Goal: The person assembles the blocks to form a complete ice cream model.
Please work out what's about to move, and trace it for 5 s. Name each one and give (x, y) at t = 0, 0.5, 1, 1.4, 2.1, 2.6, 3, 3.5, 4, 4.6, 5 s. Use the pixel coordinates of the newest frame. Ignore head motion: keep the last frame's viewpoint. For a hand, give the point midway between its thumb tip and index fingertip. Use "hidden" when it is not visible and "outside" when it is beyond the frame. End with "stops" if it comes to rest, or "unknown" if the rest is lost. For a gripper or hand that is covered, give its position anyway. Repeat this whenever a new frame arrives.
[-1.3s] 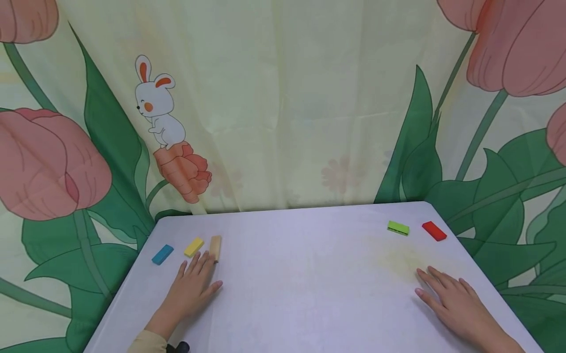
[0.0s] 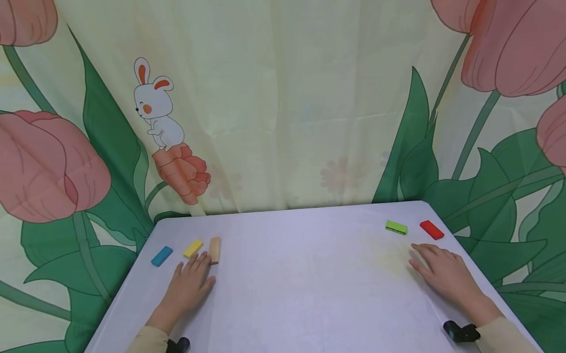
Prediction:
plain wooden block: (214, 250) (216, 250) (217, 256) (220, 265) (234, 275) (246, 280) (253, 284) (263, 288) (268, 291) (274, 294) (285, 297)
green block: (396, 227) (396, 227) (396, 227) (396, 227) (394, 228) (392, 230) (389, 232) (386, 236) (377, 239) (366, 243) (361, 244)
left hand: (213, 268) (214, 259) (214, 268) (218, 278) (235, 289) (246, 291) (255, 294) (263, 297) (268, 300) (275, 304) (286, 307)
right hand: (415, 257) (414, 246) (413, 234) (410, 230) (407, 235) (403, 237) (401, 238) (398, 240) (388, 240) (377, 244) (372, 245)

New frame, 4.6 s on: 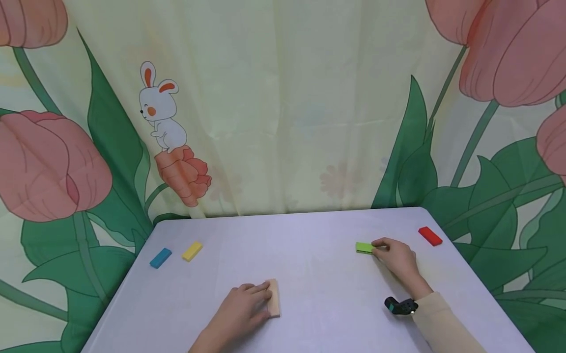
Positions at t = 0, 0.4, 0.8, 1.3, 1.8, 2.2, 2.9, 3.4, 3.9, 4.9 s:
plain wooden block: (273, 298) (284, 301) (295, 306) (303, 309) (315, 313) stops
green block: (366, 248) (361, 249) (354, 250) (345, 252) (338, 254) (331, 257) (323, 260) (319, 264) (316, 266) (311, 272)
left hand: (274, 308) (285, 312) (296, 316) (304, 320) (314, 323) (318, 324) (319, 318) (315, 309) (309, 288) (303, 272)
right hand: (378, 249) (372, 250) (366, 251) (356, 251) (348, 254) (341, 256) (333, 259) (328, 263) (325, 266) (320, 270)

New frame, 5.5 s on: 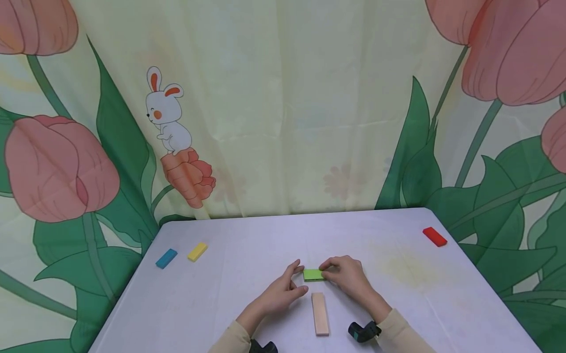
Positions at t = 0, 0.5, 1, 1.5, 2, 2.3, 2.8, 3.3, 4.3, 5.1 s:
green block: (314, 275) (314, 277) (314, 281) (313, 283) (314, 286) stops
left hand: (307, 275) (308, 278) (308, 279) (308, 281) (309, 282) (309, 283) (309, 284) (309, 286) (281, 280) (220, 257)
right hand: (324, 273) (324, 276) (324, 280) (324, 283) (325, 286) (325, 288) (324, 287) (317, 304) (317, 309) (316, 309)

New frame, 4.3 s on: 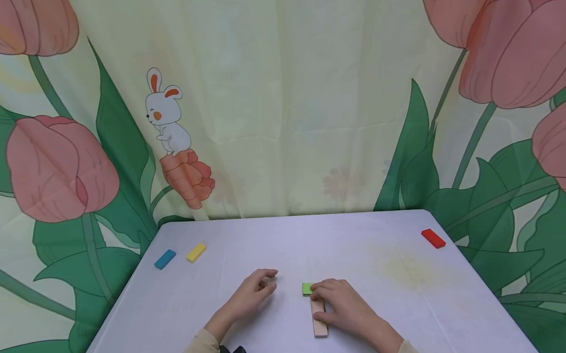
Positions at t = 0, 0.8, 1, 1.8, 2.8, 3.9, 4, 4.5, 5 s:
yellow block: (195, 252) (195, 252) (195, 252) (196, 252) (200, 248) (230, 247) (233, 247) (251, 251) (264, 253)
left hand: (280, 280) (219, 257) (205, 257) (192, 259) (203, 255) (228, 252) (230, 252) (248, 254) (262, 256)

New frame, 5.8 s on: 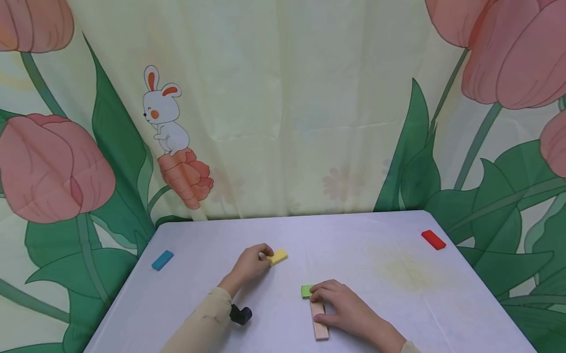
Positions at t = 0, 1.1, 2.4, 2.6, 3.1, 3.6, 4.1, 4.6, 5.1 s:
yellow block: (277, 258) (296, 265) (311, 274) (310, 274) (310, 274) (309, 275) stops
left hand: (275, 260) (293, 269) (306, 275) (302, 273) (298, 277) (300, 280) (301, 283) stops
right hand: (315, 313) (314, 312) (314, 312) (314, 304) (329, 274) (327, 278) (328, 281) stops

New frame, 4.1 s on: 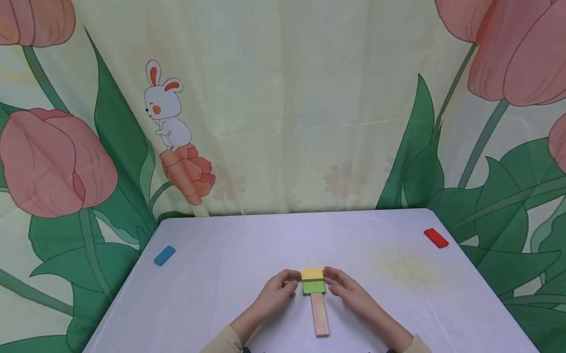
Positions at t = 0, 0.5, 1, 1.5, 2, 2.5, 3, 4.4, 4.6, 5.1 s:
left hand: (302, 280) (304, 283) (303, 284) (281, 274) (239, 267) (205, 257) (183, 249) (166, 259) (167, 259) (172, 258)
right hand: (330, 278) (329, 280) (329, 280) (320, 295) (316, 303) stops

